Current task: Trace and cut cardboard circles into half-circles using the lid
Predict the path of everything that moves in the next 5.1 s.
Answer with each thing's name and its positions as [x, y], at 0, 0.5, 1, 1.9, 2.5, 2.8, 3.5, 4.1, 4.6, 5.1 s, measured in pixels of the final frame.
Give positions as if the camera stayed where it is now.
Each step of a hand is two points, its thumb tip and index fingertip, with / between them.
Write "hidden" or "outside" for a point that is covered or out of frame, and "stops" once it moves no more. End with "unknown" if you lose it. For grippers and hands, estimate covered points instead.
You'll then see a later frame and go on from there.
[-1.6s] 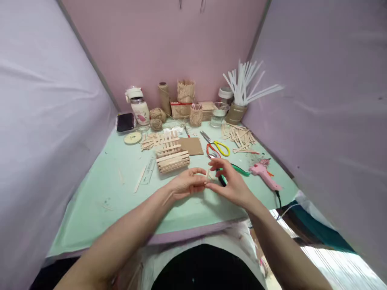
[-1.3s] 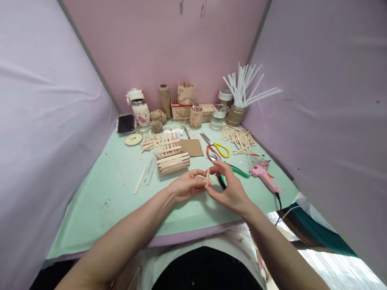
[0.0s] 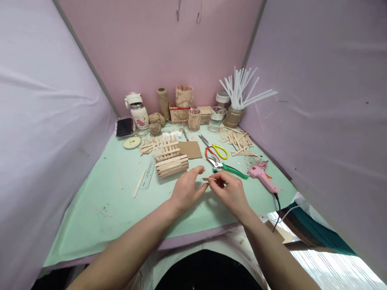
green-handled cutters: [221, 168] [221, 168] [219, 169] [224, 195] [223, 197] [223, 196] [222, 197] [225, 193] [220, 169] [224, 184]
left hand: [206, 181]/[205, 169] [211, 191]/[211, 197] [207, 178]/[206, 186] [210, 180]/[206, 188] [211, 183]/[205, 192] [211, 184]/[206, 192] [211, 186]/[205, 194] [213, 187]/[210, 192] [207, 177]/[208, 179] [209, 188]/[209, 185]
right hand: [211, 179]/[210, 183] [210, 189]/[210, 194] [216, 186]/[226, 163] [236, 212]/[217, 195] [233, 215]/[216, 194] [233, 214]/[217, 194] [233, 217]/[218, 199] [233, 212]/[228, 203] [215, 171]/[220, 160] [205, 175]/[204, 176]

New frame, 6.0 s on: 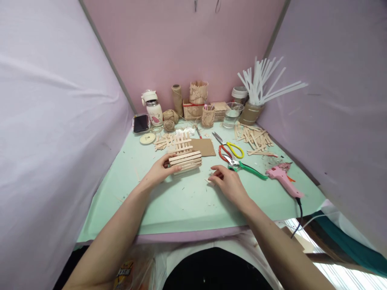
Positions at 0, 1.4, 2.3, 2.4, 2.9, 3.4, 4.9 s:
popsicle-stick slatted structure: [184, 156] [216, 164] [217, 167] [217, 167] [202, 159] [178, 156] [190, 161]
pink hot glue gun: [283, 180] [283, 180] [283, 180] [283, 180] [283, 180] [283, 180] [297, 169]
short wooden stick piece: [213, 172] [218, 145] [218, 146] [218, 146] [236, 136] [234, 152] [214, 169]
left hand: [183, 167]/[178, 156] [203, 167]/[217, 170] [205, 170]/[219, 171] [205, 170]/[219, 171] [191, 166]/[203, 165] [177, 168]/[172, 155] [176, 167]/[195, 165]
right hand: [211, 176]/[208, 170] [226, 147]/[220, 147] [228, 147]/[220, 147] [228, 146]/[220, 147] [237, 138]/[232, 135] [234, 152]/[226, 155] [287, 170]/[289, 173]

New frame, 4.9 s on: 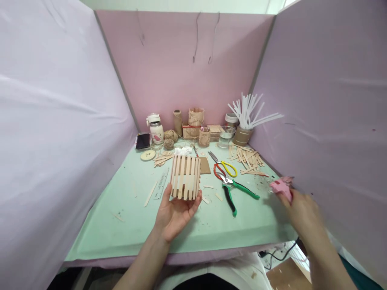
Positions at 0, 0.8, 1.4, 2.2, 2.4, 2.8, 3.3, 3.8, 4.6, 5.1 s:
popsicle-stick slatted structure: [186, 177] [193, 184] [194, 184] [189, 181] [178, 175] [169, 173] [174, 176] [177, 180] [186, 183] [188, 184]
pink hot glue gun: [282, 188] [235, 206] [234, 204] [245, 209] [257, 187] [263, 193] [271, 197] stops
short wooden stick piece: [209, 187] [209, 187] [209, 187] [209, 187] [209, 187] [209, 187] [209, 187] [209, 187] [188, 172] [190, 172]
left hand: [173, 183]/[191, 182] [183, 189]/[199, 189] [183, 188]/[199, 190] [180, 187]/[191, 183] [168, 183]/[181, 178] [158, 182]/[171, 176] [163, 183]/[177, 178] [166, 185]/[181, 182] [175, 189]/[188, 187] [176, 189]/[189, 187]
right hand: [277, 190]/[280, 193] [236, 218]/[223, 207] [235, 215]/[225, 200] [244, 219]/[230, 204] [258, 197]/[255, 189] [263, 195]/[268, 197] [241, 183]/[238, 178] [213, 180]/[211, 183] [195, 175]/[190, 174] [199, 176]/[192, 172]

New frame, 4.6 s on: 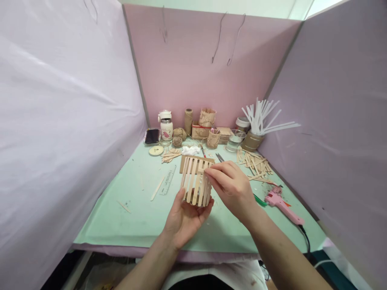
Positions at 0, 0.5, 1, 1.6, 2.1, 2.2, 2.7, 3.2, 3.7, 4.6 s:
popsicle-stick slatted structure: [197, 181] [198, 182] [200, 183] [202, 187] [203, 188] [203, 188] [203, 188] [190, 178] [193, 177] [197, 179]
pink hot glue gun: [282, 206] [282, 206] [282, 206] [282, 206] [282, 206] [282, 206] [282, 206] [282, 206] [279, 201] [237, 226]
short wooden stick piece: [203, 171] [205, 171] [204, 172] [211, 185] [213, 188] [213, 188] [213, 188] [192, 169] [194, 166] [202, 167]
left hand: [185, 186]/[198, 186] [187, 186]/[199, 186] [188, 186]/[205, 188] [189, 195]/[202, 189] [189, 199]/[202, 190] [189, 199]/[202, 190] [189, 198]/[202, 189] [179, 184]/[197, 184] [181, 183]/[198, 182] [186, 183]/[201, 185]
right hand: [209, 174]/[204, 173] [214, 176]/[207, 171] [221, 173]/[225, 158] [217, 181]/[226, 158] [217, 185]/[230, 159] [218, 184]/[229, 160] [219, 185]/[228, 161] [272, 194]/[280, 185] [276, 201]/[280, 202] [240, 238]/[221, 209]

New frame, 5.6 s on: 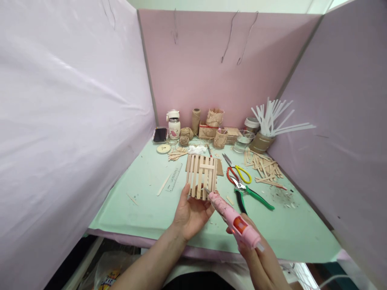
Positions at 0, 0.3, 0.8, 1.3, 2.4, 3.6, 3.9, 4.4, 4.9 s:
popsicle-stick slatted structure: [201, 177] [201, 177] [187, 168] [181, 166] [195, 174] [198, 175] [198, 176] stops
pink hot glue gun: [237, 221] [236, 222] [284, 211] [289, 206] [292, 212] stops
short wooden stick piece: [207, 167] [206, 167] [195, 158] [184, 156] [201, 164] [204, 164] [204, 165] [206, 167] [207, 168]
short wooden stick piece: [216, 200] [216, 200] [216, 200] [216, 200] [202, 187] [200, 185] [201, 186] stops
left hand: [191, 181]/[205, 183] [191, 182]/[205, 183] [179, 174]/[190, 173] [171, 172]/[184, 171] [186, 180]/[196, 180] [189, 180]/[202, 181] [189, 182]/[202, 181] [190, 183]/[201, 183] [192, 183]/[202, 184]

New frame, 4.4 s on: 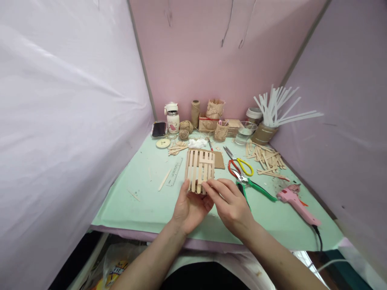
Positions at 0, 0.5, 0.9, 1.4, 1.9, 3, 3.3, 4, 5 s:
popsicle-stick slatted structure: [200, 171] [202, 172] [201, 171] [204, 172] [204, 173] [205, 173] [207, 174] [214, 178] [203, 176]
short wooden stick piece: [203, 182] [204, 183] [203, 182] [205, 185] [205, 185] [207, 184] [207, 186] [216, 193] hidden
left hand: [191, 177]/[202, 177] [192, 178]/[203, 178] [189, 176]/[206, 178] [193, 180]/[209, 181] [192, 180]/[207, 182] [193, 179]/[211, 180] [194, 179]/[210, 180] [202, 184]/[217, 186] [196, 198]/[196, 182]
right hand: [212, 195]/[200, 182] [213, 196]/[203, 182] [224, 202]/[213, 191] [212, 207]/[201, 192] [211, 207]/[201, 192] [216, 207]/[209, 196] [217, 206]/[214, 192] [219, 193]/[219, 175] [229, 186]/[225, 176]

